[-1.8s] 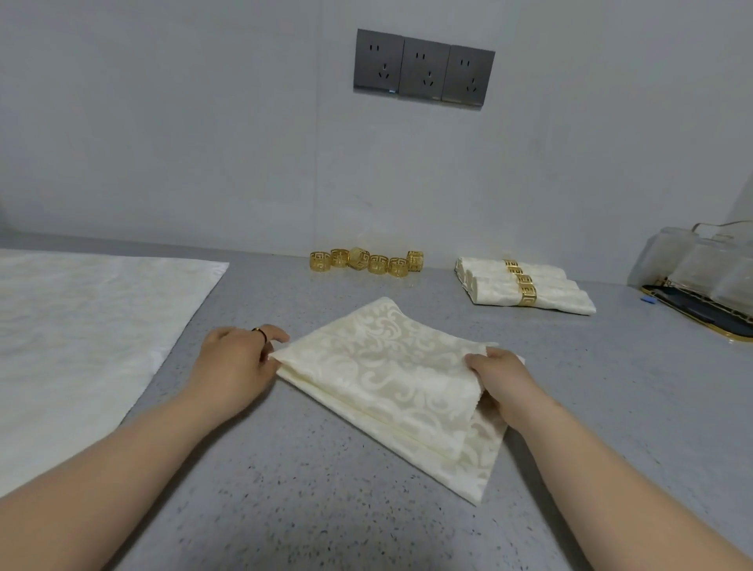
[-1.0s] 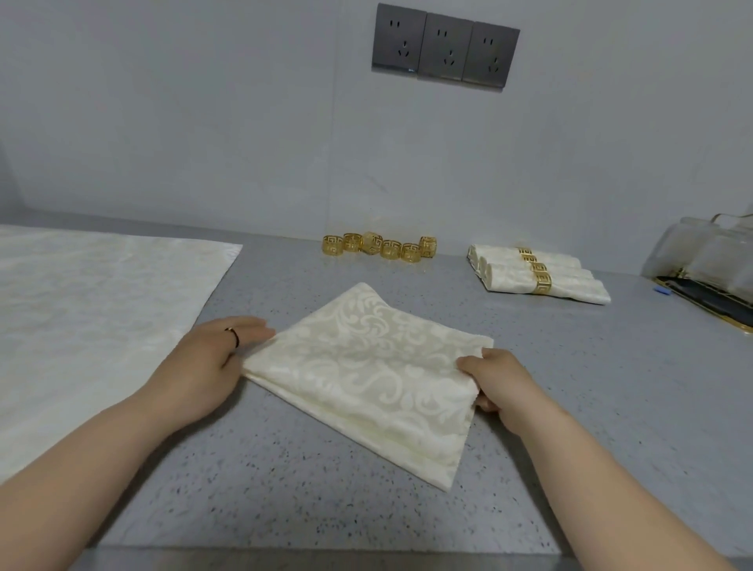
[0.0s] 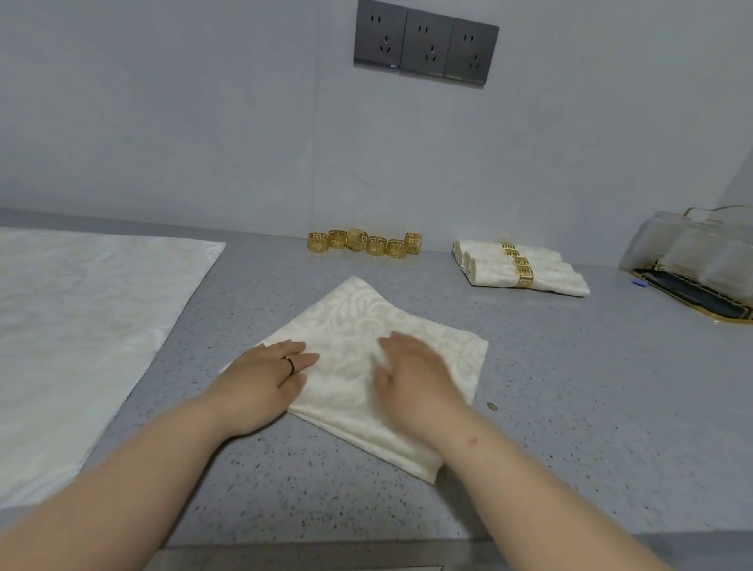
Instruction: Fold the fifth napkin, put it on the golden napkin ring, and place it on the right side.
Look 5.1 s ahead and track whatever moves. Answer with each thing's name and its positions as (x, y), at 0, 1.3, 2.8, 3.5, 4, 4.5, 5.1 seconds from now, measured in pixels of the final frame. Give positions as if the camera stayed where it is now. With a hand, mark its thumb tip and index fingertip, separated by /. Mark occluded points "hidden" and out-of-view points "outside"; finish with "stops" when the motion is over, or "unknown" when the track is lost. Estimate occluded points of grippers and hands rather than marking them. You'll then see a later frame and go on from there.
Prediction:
cream patterned cloth napkin: (359, 367) (370, 380) (365, 374) (395, 452) (407, 453) (409, 438) (403, 404)
left hand: (307, 362)/(324, 340) (324, 307)/(313, 290) (430, 540)/(424, 417) outside/(318, 507) (307, 537)/(321, 488) (298, 471)/(310, 489) (295, 401)/(274, 432)
right hand: (375, 356)/(378, 321) (392, 370)/(389, 338) (384, 391)/(390, 368) outside/(419, 530) outside/(445, 492) (488, 540)/(468, 489) (488, 421)/(509, 450)

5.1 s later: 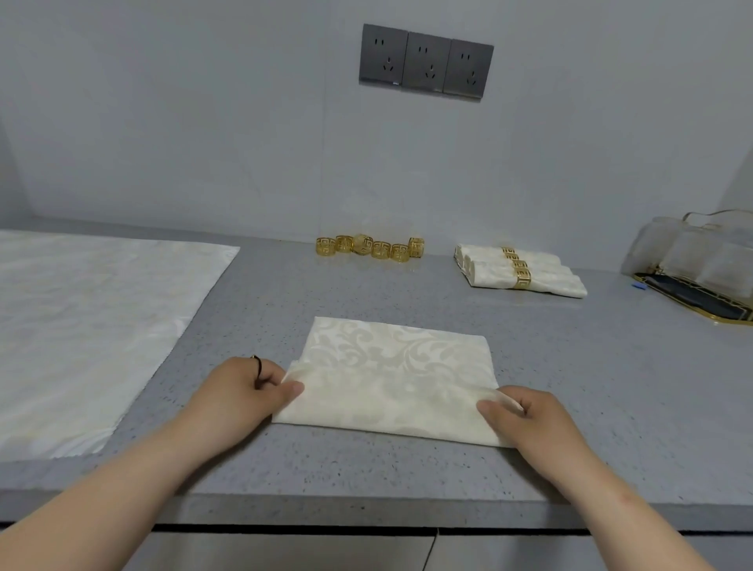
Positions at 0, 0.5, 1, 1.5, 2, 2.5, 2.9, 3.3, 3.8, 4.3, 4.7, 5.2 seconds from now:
cream patterned cloth napkin: (397, 383) (391, 378) (392, 375) (397, 361) (395, 339) (387, 350) (391, 347) (394, 349) (387, 359) (381, 354) (374, 350) (364, 351)
left hand: (300, 380)/(280, 404) (311, 392)/(304, 378) (321, 396)/(312, 397) (301, 385)/(324, 374) (320, 335)/(291, 353) (315, 325)/(291, 340) (342, 336)/(330, 351) (324, 355)/(330, 360) (320, 323)/(318, 312) (377, 350)/(376, 354) (383, 363)/(407, 333) (365, 355)/(392, 335)
right hand: (475, 401)/(493, 425) (472, 388)/(481, 383) (470, 406)/(463, 424) (465, 410)/(447, 385) (471, 340)/(464, 338) (459, 351)/(462, 348) (450, 352)/(444, 351) (459, 372)/(446, 345) (470, 350)/(464, 351) (460, 341)/(468, 331) (436, 357)/(436, 345) (431, 360)/(422, 350)

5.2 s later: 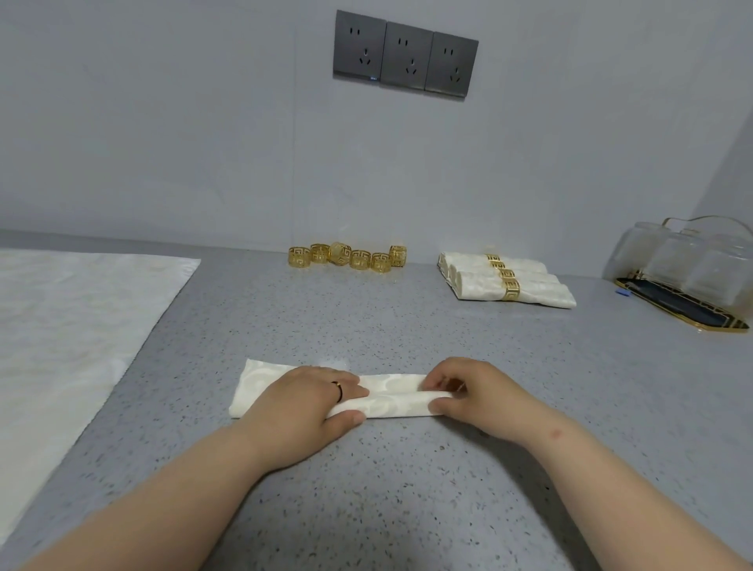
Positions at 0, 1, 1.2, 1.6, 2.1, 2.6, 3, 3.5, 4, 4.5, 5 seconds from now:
cream patterned cloth napkin: (347, 393) (339, 388) (307, 374) (263, 336) (257, 335) (255, 337) (257, 352) (268, 338) (273, 335) (274, 338) (314, 326)
golden napkin ring: (380, 261) (380, 261) (380, 261) (380, 261) (376, 261) (379, 277) (369, 309) (363, 312) (359, 321) (354, 332) (318, 325)
left hand: (350, 418)/(379, 369) (431, 384)/(420, 364) (395, 359)/(384, 350) (348, 312)/(337, 312) (334, 315)/(345, 305) (337, 307)/(336, 318) (330, 309)/(337, 297) (353, 323)/(359, 318) (352, 331)/(358, 330) (376, 339)/(370, 303) (333, 332)/(335, 306)
right hand: (424, 397)/(415, 387) (426, 387)/(425, 372) (428, 353)/(430, 342) (410, 295)/(408, 286) (389, 265)/(382, 255) (383, 282)/(383, 284) (369, 313)/(374, 315) (363, 322)/(367, 322) (366, 324)/(362, 313) (364, 327)/(365, 321) (395, 313)/(395, 308)

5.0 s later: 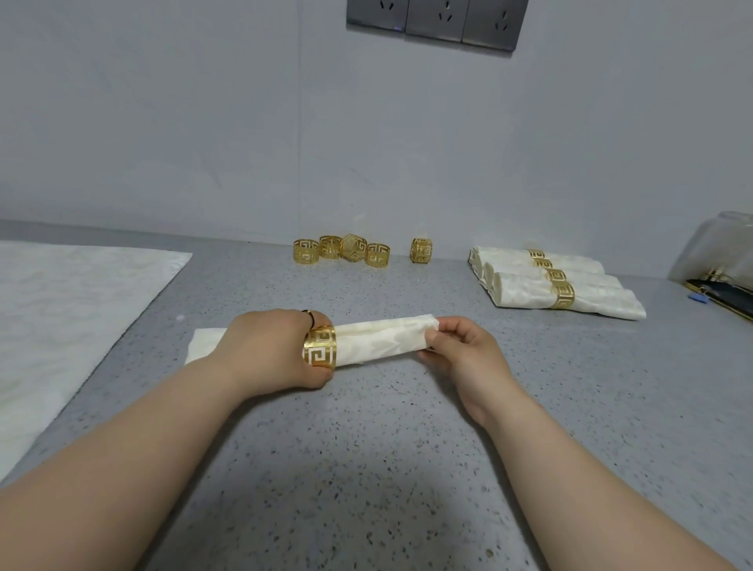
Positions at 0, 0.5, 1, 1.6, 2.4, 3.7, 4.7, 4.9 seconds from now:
cream patterned cloth napkin: (315, 347) (322, 352) (335, 361) (363, 381) (342, 378) (302, 387) (539, 372) (595, 371)
golden napkin ring: (320, 347) (329, 353) (341, 361) (365, 377) (360, 374) (318, 384) (538, 371) (598, 371)
left hand: (339, 356)/(343, 320) (368, 380)/(365, 318) (365, 391)/(354, 333) (250, 337)/(225, 379) (237, 320)/(242, 351) (347, 401)/(333, 321) (309, 449)/(332, 343) (393, 451)/(376, 375)
right hand: (421, 331)/(421, 326) (418, 340)/(419, 319) (414, 335)/(418, 284) (345, 385)/(347, 347) (344, 387)/(341, 341) (345, 386)/(337, 328) (523, 365)/(508, 336) (589, 362)/(565, 337)

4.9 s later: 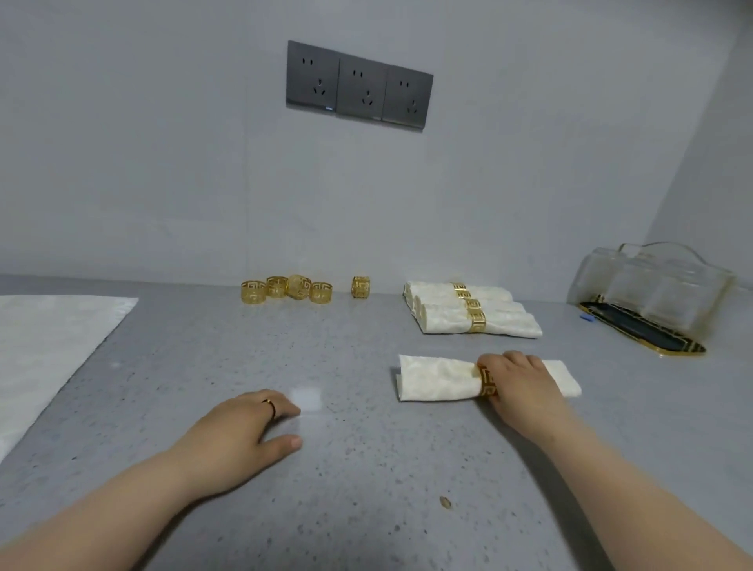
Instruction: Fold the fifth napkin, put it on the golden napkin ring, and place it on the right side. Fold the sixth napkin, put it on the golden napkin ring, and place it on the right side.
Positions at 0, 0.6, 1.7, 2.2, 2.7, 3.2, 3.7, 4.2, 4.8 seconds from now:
cream patterned cloth napkin: (485, 379) (485, 338) (488, 331) (488, 332) (492, 330) (498, 337) stops
golden napkin ring: (487, 379) (484, 341) hidden hidden (502, 329) (502, 337) stops
cream patterned cloth napkin: (38, 351) (38, 351) (38, 351) (38, 351) (38, 351) (38, 351) (38, 351) outside outside
left hand: (316, 450)/(312, 398) (457, 347)/(450, 308) (448, 344)/(434, 303) (444, 339)/(429, 303) (449, 342)/(427, 299) (314, 370)/(310, 362) outside outside outside
right hand: (484, 373)/(467, 354) (495, 334)/(483, 321) (461, 317)/(453, 308) (465, 321)/(460, 306) (451, 321)/(443, 311) (341, 382)/(342, 356) (327, 407)/(332, 387) (326, 414)/(331, 387) (326, 413)/(331, 387)

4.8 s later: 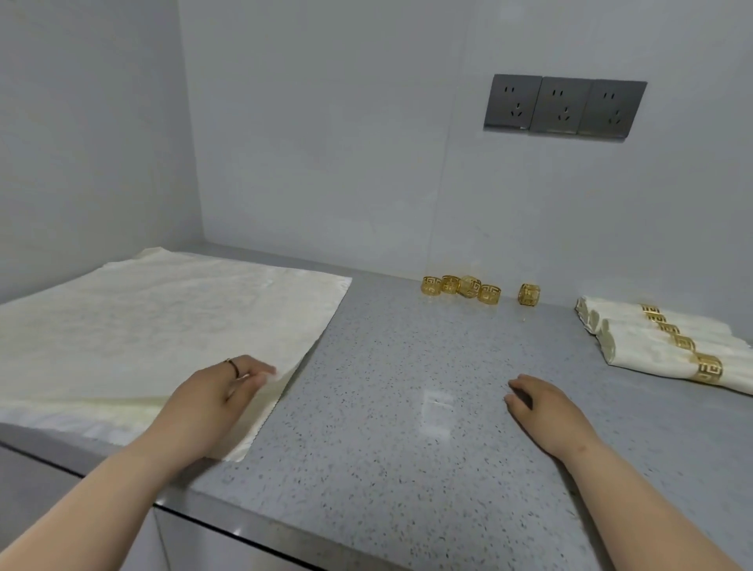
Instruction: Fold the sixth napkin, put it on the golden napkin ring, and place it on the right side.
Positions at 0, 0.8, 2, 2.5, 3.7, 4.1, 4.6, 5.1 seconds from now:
cream patterned cloth napkin: (165, 336) (260, 374) (386, 403) (448, 456) (480, 469) (463, 436) (452, 423) (448, 417)
left hand: (266, 372)/(281, 379) (460, 452)/(460, 457) (485, 473)/(446, 486) (389, 525)/(364, 506) (321, 379)/(309, 388) (341, 348)/(316, 335) (340, 330)/(325, 332) (339, 321)/(325, 334)
right hand: (502, 387)/(504, 370) (448, 403)/(423, 385) (616, 562)/(583, 509) (749, 490)/outside (727, 464)/outside (644, 396)/(658, 406) (598, 369)/(600, 372) (594, 358)/(596, 373)

